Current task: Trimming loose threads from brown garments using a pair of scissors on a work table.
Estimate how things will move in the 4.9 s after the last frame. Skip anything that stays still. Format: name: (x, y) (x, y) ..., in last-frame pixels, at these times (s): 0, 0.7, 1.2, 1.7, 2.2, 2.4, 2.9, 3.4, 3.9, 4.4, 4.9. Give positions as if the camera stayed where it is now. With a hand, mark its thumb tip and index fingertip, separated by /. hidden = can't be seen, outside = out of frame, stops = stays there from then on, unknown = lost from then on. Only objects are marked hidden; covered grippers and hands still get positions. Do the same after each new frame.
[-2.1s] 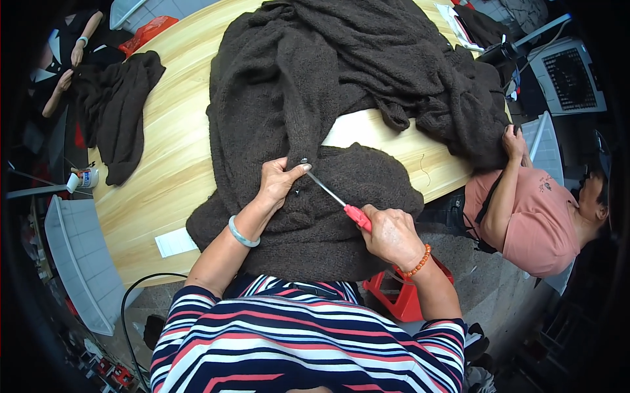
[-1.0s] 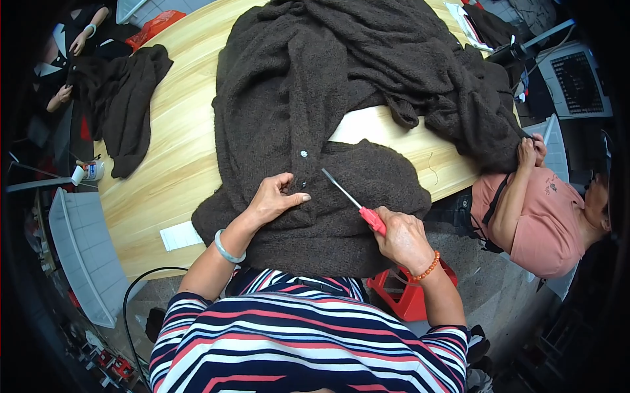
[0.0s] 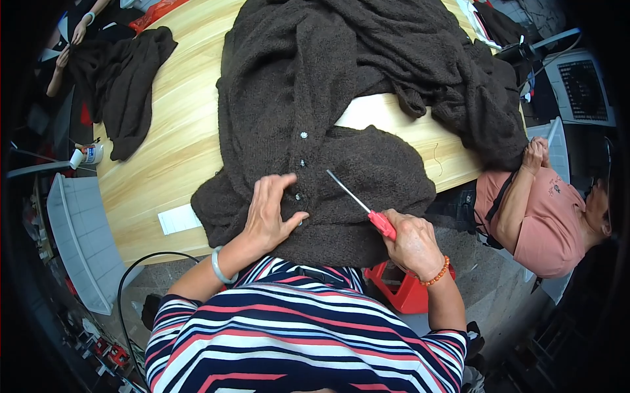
red-handled scissors: (371, 213) (357, 236) (356, 232) (366, 224) (354, 237) (353, 231) (353, 229) (359, 223) (353, 233) (368, 220) (364, 226)
left hand: (303, 209)/(294, 173) (303, 200)/(302, 194) (302, 198)/(297, 189) (311, 202)/(303, 184) (304, 196)/(298, 198) (303, 195)/(298, 197) (305, 195)/(301, 192) (309, 195)/(306, 183) (307, 194)/(307, 188) (291, 185)/(302, 180) (308, 198)/(306, 186)
right hand: (387, 231)/(386, 219) (380, 250)/(381, 242) (378, 248)/(376, 236) (382, 241)/(379, 227) (377, 252)/(377, 242) (377, 246)/(377, 239) (374, 244)/(373, 234) (379, 241)/(377, 229) (377, 245)/(378, 237) (383, 238)/(381, 226) (382, 242)/(379, 230)

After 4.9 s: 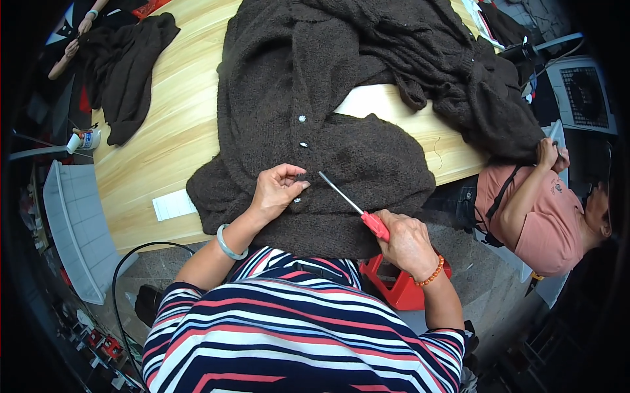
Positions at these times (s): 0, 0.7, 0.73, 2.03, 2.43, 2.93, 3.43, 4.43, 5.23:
red-handled scissors: (363, 215) (366, 213) (367, 213) (347, 197) (347, 193) (349, 194) (362, 197) (356, 242) (357, 227)
left hand: (307, 185)/(305, 173) (291, 171)/(289, 167) (282, 165)/(279, 165) unknown
right hand: (381, 233)/(379, 219) (381, 231)/(379, 218) (382, 231)/(380, 218) (361, 214)/(362, 204) (361, 209)/(362, 201) (363, 210)/(363, 201) (374, 212)/(373, 201) (383, 256)/(381, 244) (384, 246)/(381, 230)

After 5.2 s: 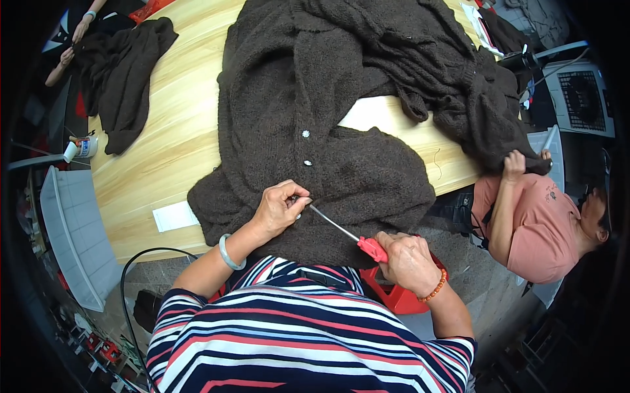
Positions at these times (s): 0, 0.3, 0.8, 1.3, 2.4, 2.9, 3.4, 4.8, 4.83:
red-handled scissors: (359, 241) (364, 229) (356, 221) (365, 202) (363, 181) (360, 191) (365, 178) stops
dark brown buttoned cardigan: (289, 103) (288, 102) (290, 106) (287, 98) (289, 91) stops
left hand: (308, 200)/(306, 196) (312, 172)/(302, 147) (309, 171)/(307, 167) (315, 142)/(303, 121) (309, 125)/(313, 120) (307, 133)/(309, 125) (314, 138)/(318, 119) (309, 131)/(311, 113) (308, 130)/(311, 113)
right hand: (385, 258)/(382, 243) (384, 245)/(381, 230) (380, 236)/(379, 226) (383, 220)/(384, 210) (381, 202)/(383, 191) (378, 208)/(380, 201) (380, 200)/(383, 189) stops

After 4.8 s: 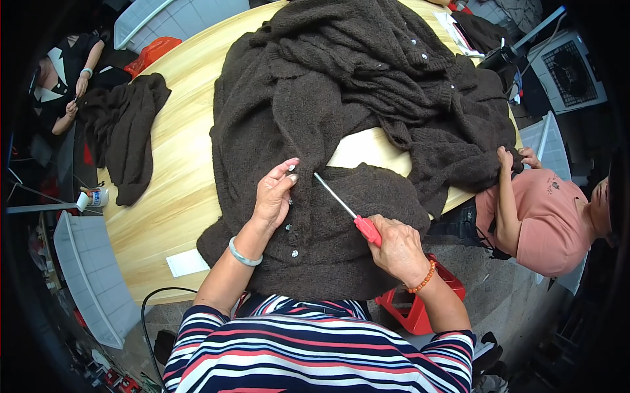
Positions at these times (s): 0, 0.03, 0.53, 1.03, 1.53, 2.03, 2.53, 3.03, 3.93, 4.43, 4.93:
red-handled scissors: (356, 218) (356, 218) (352, 232) (365, 228) (357, 257) (367, 256) (369, 246) (362, 225) (342, 246) (365, 255) (381, 220)
dark brown buttoned cardigan: (278, 139) (277, 138) (277, 141) (276, 148) (279, 151) (277, 152) (276, 153) (271, 146) (276, 140) (269, 150) (288, 148)
left hand: (297, 178)/(298, 159) (296, 177)/(297, 159) (302, 178)/(303, 168) (294, 192)/(288, 176) (308, 206)/(310, 200) (299, 211)/(301, 199) (293, 169)/(302, 169) (307, 184)/(309, 181) (313, 213)/(306, 203) (324, 220)/(324, 215) (225, 143)/(204, 141)
right hand: (371, 236)/(373, 226) (371, 236)/(373, 225) (371, 248)/(372, 240) (377, 243)/(378, 233) (376, 269)/(377, 262) (383, 270)/(380, 258) (381, 260)/(379, 249) (377, 242)/(382, 235) (358, 265)/(361, 255) (375, 274)/(374, 259) (384, 238)/(386, 224)

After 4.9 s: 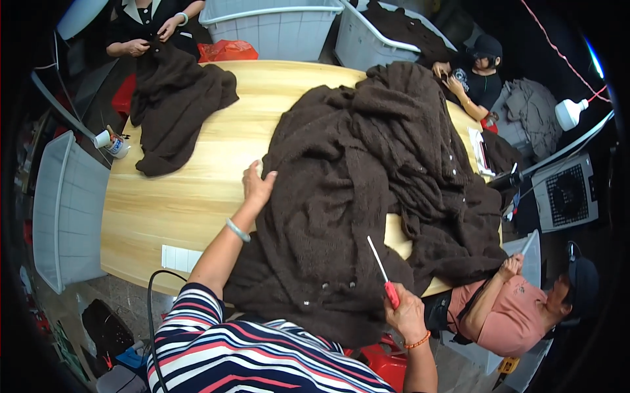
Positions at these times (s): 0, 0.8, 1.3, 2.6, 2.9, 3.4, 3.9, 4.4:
red-handled scissors: (388, 283) (418, 237) (335, 214) (383, 318) (380, 310) (386, 303) (380, 301) (388, 290)
dark brown buttoned cardigan: (323, 201) (347, 213) (330, 226) (330, 238) (327, 233) (325, 230) (328, 227) (323, 224)
left hand: (273, 173)/(253, 160) (319, 336)/(331, 334) (337, 331)/(341, 306) (318, 284)/(331, 285) (311, 282)/(322, 282) (319, 274)/(311, 264) (329, 269)/(330, 273) (341, 243)/(330, 239)
right hand: (386, 297)/(391, 286) (416, 255)/(418, 243) (334, 244)/(352, 229) (396, 329)/(397, 317) (392, 320)/(399, 311) (396, 316)/(394, 305) (391, 314)/(394, 304) (397, 307)/(398, 296)

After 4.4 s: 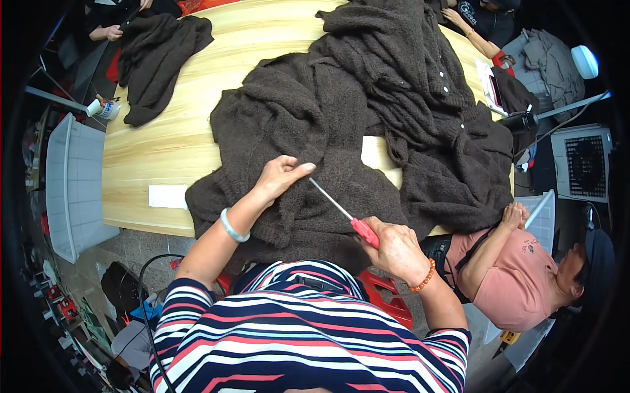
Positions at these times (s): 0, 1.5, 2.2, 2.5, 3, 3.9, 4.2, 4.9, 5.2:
red-handled scissors: (353, 220) (348, 233) (339, 205) (340, 197) (353, 212) (423, 176) (449, 178) (359, 174) (356, 178)
dark brown buttoned cardigan: (287, 145) (286, 148) (288, 141) (289, 139) (290, 145) (327, 121) (299, 181) (306, 207) (314, 216)
left hand: (307, 164)/(299, 162) (291, 185)/(295, 183) (286, 163)/(289, 164) (289, 166)/(291, 168) (301, 186)/(291, 173) (266, 121)/(272, 63) (167, 206)/(161, 140) (152, 275)/(134, 221) (175, 265)/(166, 205)
right hand: (364, 242)/(367, 229) (361, 250)/(368, 240) (354, 221)/(361, 214) (350, 221)/(358, 214) (361, 232)/(365, 222) (417, 197)/(424, 185) (439, 198)/(449, 183) (364, 198)/(366, 182) (365, 200)/(366, 185)

